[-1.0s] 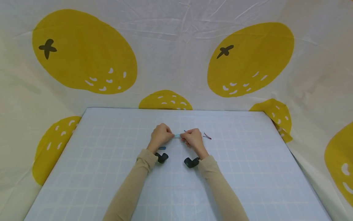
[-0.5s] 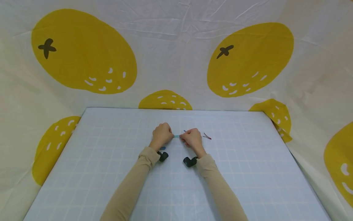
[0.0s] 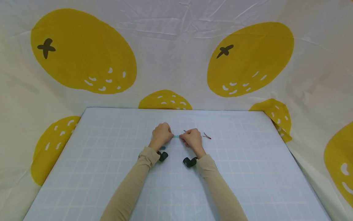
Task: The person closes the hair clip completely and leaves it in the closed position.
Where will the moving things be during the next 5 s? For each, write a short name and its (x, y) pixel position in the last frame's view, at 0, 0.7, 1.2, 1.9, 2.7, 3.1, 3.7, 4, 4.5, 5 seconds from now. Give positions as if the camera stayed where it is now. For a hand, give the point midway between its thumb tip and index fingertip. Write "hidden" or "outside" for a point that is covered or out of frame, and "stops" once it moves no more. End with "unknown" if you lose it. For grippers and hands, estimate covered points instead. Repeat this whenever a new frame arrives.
left hand: (170, 136) (171, 135) (175, 132) (185, 130) (185, 134) (185, 134) (185, 133) (186, 132) (184, 132) (182, 135)
right hand: (181, 138) (181, 138) (183, 136) (192, 129) (191, 135) (191, 135) (192, 134) (192, 133) (190, 133) (189, 135)

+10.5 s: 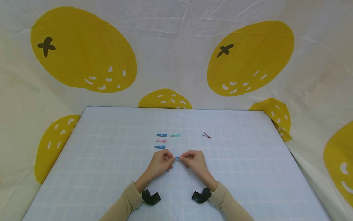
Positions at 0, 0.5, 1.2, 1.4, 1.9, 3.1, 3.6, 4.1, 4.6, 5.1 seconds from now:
blue snap hair clip: (178, 158) (178, 158) (177, 157) (177, 157) (177, 156) (177, 152) (176, 149) (175, 143) (175, 138) (175, 137)
left hand: (173, 160) (174, 160) (173, 159) (173, 159) (173, 159) (173, 154) (172, 150) (171, 144) (170, 139) (170, 138)
right hand: (179, 159) (180, 159) (179, 158) (179, 158) (179, 157) (180, 153) (179, 149) (180, 143) (179, 138) (179, 137)

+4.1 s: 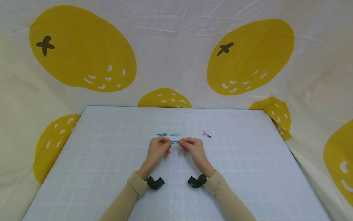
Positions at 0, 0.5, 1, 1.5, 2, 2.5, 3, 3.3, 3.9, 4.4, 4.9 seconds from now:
left hand: (171, 143) (170, 138) (170, 137) (169, 140) (169, 141) (169, 141) (169, 141) (169, 141) (171, 139) (179, 138) (192, 134)
right hand: (180, 142) (179, 137) (179, 136) (179, 139) (179, 140) (178, 140) (178, 140) (178, 140) (180, 138) (187, 133) (199, 128)

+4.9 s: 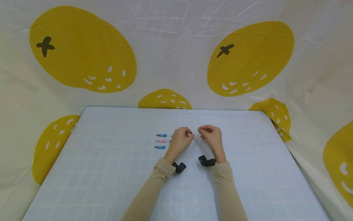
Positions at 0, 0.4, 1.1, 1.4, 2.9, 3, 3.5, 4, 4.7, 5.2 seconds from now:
dark red snap hair clip: (207, 135) (207, 135) (207, 135) (207, 135) (207, 136) (207, 136) (208, 132) (207, 130) (192, 135) (181, 145)
left hand: (192, 135) (200, 134) (205, 132) (205, 133) (206, 137) (207, 136) (206, 133) (204, 131) (190, 136) (177, 148)
right hand: (199, 129) (208, 128) (214, 130) (211, 135) (211, 137) (212, 137) (211, 133) (209, 130) (195, 136) (183, 147)

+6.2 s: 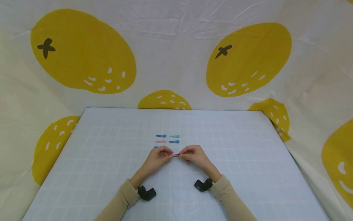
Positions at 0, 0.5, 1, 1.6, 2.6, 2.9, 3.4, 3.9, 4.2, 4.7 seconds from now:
right hand: (178, 157) (179, 157) (178, 157) (178, 159) (178, 159) (178, 158) (178, 156) (178, 154) (178, 153) (178, 150)

